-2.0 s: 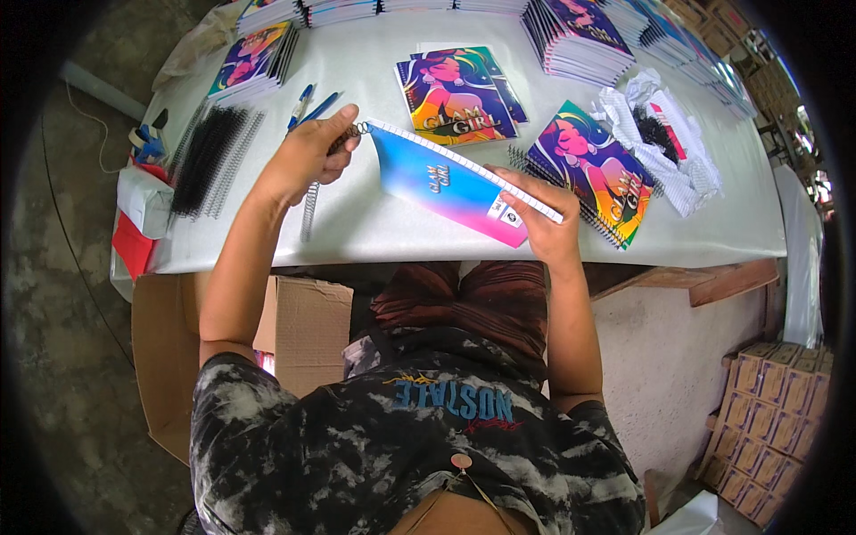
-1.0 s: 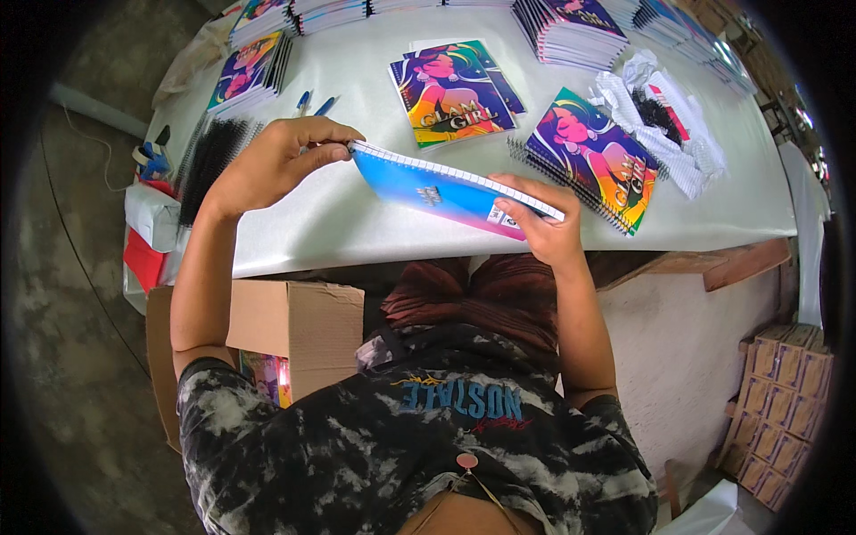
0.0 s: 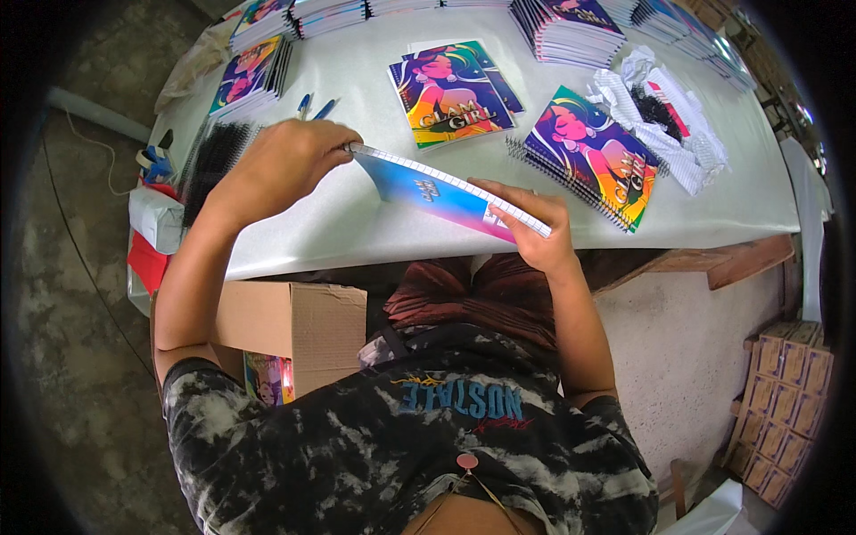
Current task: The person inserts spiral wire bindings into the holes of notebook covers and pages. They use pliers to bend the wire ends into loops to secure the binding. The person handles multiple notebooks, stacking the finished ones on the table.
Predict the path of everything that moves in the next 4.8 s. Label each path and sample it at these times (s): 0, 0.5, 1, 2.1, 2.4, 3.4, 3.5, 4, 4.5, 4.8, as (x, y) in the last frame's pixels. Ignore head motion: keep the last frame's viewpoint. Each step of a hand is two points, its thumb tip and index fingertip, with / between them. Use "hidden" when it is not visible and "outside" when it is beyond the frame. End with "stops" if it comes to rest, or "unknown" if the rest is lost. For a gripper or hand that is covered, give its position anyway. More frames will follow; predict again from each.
Glam Girl notebook: (441, 195) (438, 198) (436, 199) (434, 213) (427, 221) (423, 225) (427, 236) (415, 229) (404, 191) (401, 198)
black spiral wire coil: (348, 147) (349, 154) (339, 151) (329, 144) (302, 163) (328, 175) (309, 171) (346, 183) (388, 174) (385, 183)
left hand: (343, 164)/(348, 142) (344, 160)/(346, 139) (348, 154)/(349, 131) (402, 237)/(343, 147) (398, 257)/(347, 165) (435, 290)/(404, 219) (439, 287)/(410, 202) (426, 301)/(396, 233) (456, 284)/(432, 200) (456, 318)/(456, 252)
right hand: (493, 210)/(480, 183) (490, 219)/(478, 190) (485, 223)/(476, 193) (469, 237)/(469, 204) (466, 240)/(463, 213) (459, 247)/(455, 217) (453, 252)/(447, 219) (450, 238)/(444, 202) (455, 233)/(437, 196) (453, 240)/(434, 198)

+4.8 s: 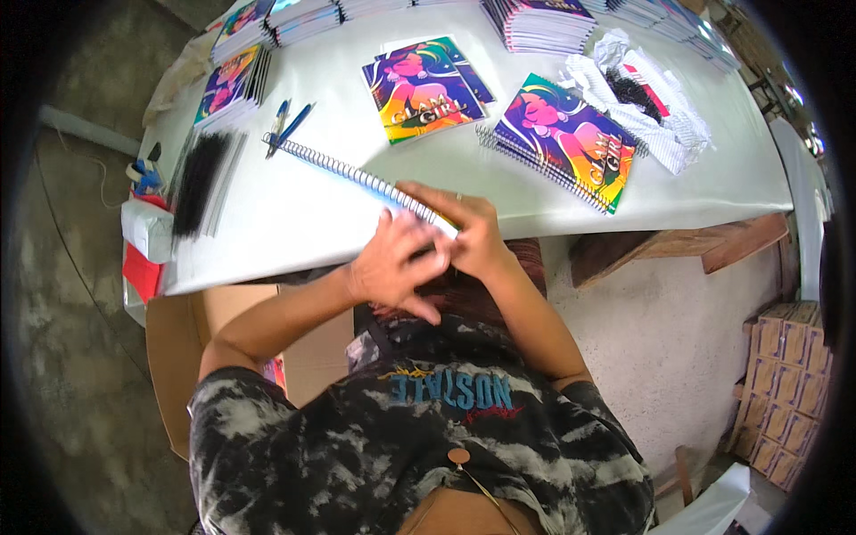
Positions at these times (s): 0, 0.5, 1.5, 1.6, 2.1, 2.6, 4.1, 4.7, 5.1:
Glam Girl notebook: (374, 190) (417, 173) (480, 231) (532, 201) (572, 135) stops
black spiral wire coil: (356, 175) (429, 141) (515, 205) (569, 148) (608, 112) stops
Glam Girl notebook: (427, 88) (427, 88) (427, 88) (427, 88) (467, 65) (426, 154) (390, 176) stops
left hand: (435, 307)/(427, 238) (386, 254)/(365, 184) (472, 182)/(469, 173) (509, 141)/(506, 124) (499, 91)/(485, 61) (422, 242)/(404, 183) (225, 202)/(216, 204) (199, 187)/(190, 193) (242, 192)/(236, 194)
right hand: (426, 228)/(403, 187) (384, 262)/(379, 172) (498, 197)/(516, 181) (588, 167)/(622, 148) (617, 184)/(635, 176) (436, 249)/(452, 180) (450, 180)/(442, 158) (461, 173)/(455, 146) (457, 174)/(451, 148)

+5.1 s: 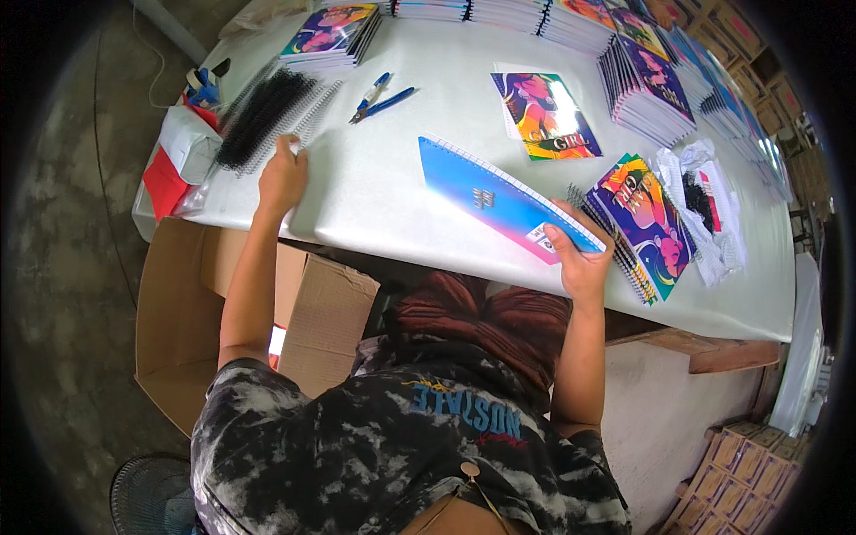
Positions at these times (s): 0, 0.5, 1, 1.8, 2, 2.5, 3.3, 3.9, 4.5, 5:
Glam Girl notebook: (499, 202) (517, 199) (519, 201) (512, 215) (509, 215) (499, 224) (495, 239) (476, 253) (489, 257) (491, 254)
black spiral wire coil: (308, 118) (380, 152) (428, 124) (435, 135) (437, 141) (431, 143) (420, 121) (371, 155) (391, 142) (414, 144)
left hand: (308, 148)/(299, 147) (380, 116)/(388, 123) (434, 123)/(423, 142) (442, 146)/(447, 128) (431, 157)/(447, 134) (429, 152)/(443, 126) (433, 225)/(399, 108) (431, 282)/(420, 194) (448, 296)/(454, 221) (466, 274)/(443, 168)
right hand: (548, 227)/(552, 201) (567, 222)/(573, 196) (564, 227)/(566, 204) (555, 240)/(555, 217) (548, 249)/(550, 222) (535, 257)/(537, 225) (522, 266)/(533, 234) (509, 269)/(517, 245) stops

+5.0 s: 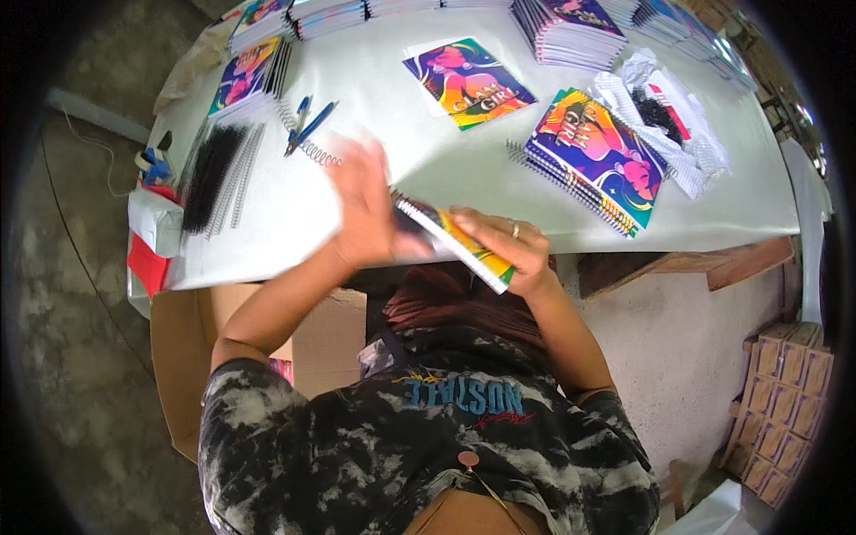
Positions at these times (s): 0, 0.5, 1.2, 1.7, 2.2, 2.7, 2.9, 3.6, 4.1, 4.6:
Glam Girl notebook: (439, 234) (434, 227) (415, 234) (423, 198) (415, 194) (426, 208) (488, 184) (485, 245) (663, 117) (612, 155)
black spiral wire coil: (325, 158) (346, 173) (316, 177) (405, 166) (400, 176) (398, 174) (505, 176) (519, 219) (614, 127) (583, 169)
left hand: (419, 261)/(356, 170) (444, 297)/(426, 244) (433, 274)/(379, 176) (469, 218)/(438, 128) (465, 316)/(464, 237) (479, 305)/(438, 218) (440, 277)/(443, 211) (468, 199)/(472, 176) (569, 100)/(561, 113) (551, 138)/(539, 126)
right hand: (464, 248)/(461, 220) (461, 243)/(458, 211) (447, 240)/(438, 212) (459, 234)/(444, 195) (449, 242)/(441, 192) (436, 253)/(443, 185) (430, 293)/(456, 185) (490, 221)/(507, 209) (669, 203)/(686, 211) (636, 217)/(662, 205)

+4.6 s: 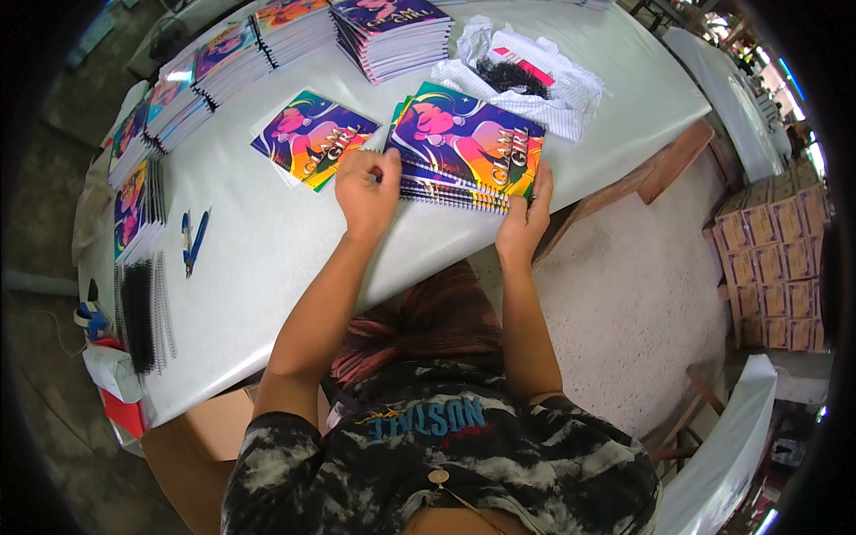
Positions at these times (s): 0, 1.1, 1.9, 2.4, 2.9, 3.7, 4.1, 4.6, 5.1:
black spiral wire coil: (439, 175) (432, 197) stops
Glam Girl notebook: (313, 138) (317, 139) (350, 293) (308, 251) (296, 271) (302, 256) (303, 258) (300, 271) (301, 276)
black spiral wire coil: hidden hidden hidden hidden hidden (208, 333) (223, 250) (215, 252) (222, 260)
left hand: (400, 158)/(386, 151) (308, 99)/(275, 93) (296, 281)/(272, 244) (268, 270)/(254, 252) (248, 300)/(237, 277) (180, 276)/(207, 273) (216, 249)/(233, 265) (210, 246)/(214, 253) (223, 264)/(218, 245)
right hand: (518, 190)/(541, 163) (516, 179)/(539, 167) (354, 347)/(336, 340) (346, 248)/(345, 223) (357, 245)/(339, 223) (376, 229)/(362, 203) (376, 232)/(362, 209) (375, 238)/(356, 221) (374, 252)/(358, 234)

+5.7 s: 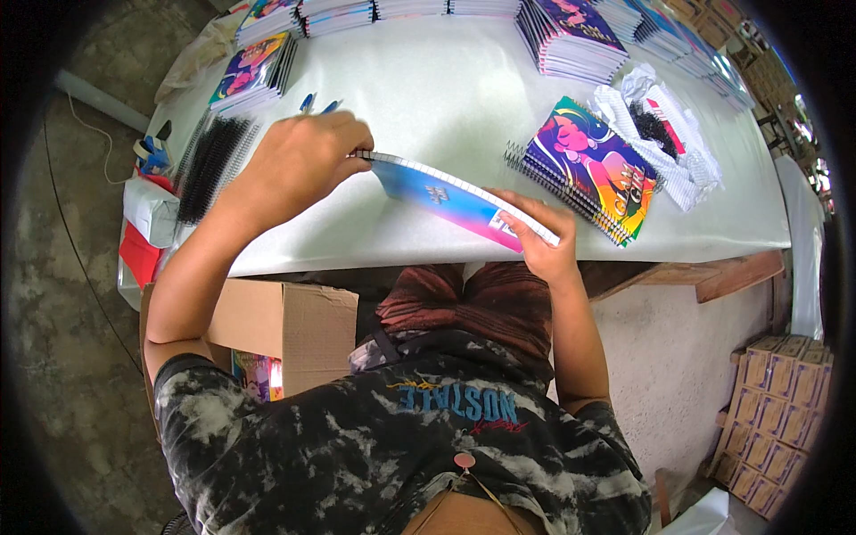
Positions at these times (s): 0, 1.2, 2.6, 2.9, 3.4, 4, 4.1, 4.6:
Glam Girl notebook: (452, 199) (436, 238) (425, 254) (437, 248) (436, 239) (427, 224) (423, 237) (467, 215)
black spiral wire coil: (358, 154) (321, 157) (351, 206) (315, 168) (347, 184) (369, 200) (327, 182) (364, 146)
left hand: (360, 163)/(368, 133) (375, 211)/(291, 115) (392, 247)/(301, 129) (414, 268)/(346, 161) (411, 276)/(357, 180) (444, 299)/(404, 197) (443, 268)/(375, 146) (474, 204)/(441, 173)
right hand: (503, 216)/(496, 192) (472, 253)/(470, 226) (459, 260)/(458, 235) (458, 261)/(457, 233) (462, 248)/(460, 219) (446, 254)/(443, 223) (439, 263)/(430, 235) (472, 226)/(467, 199)

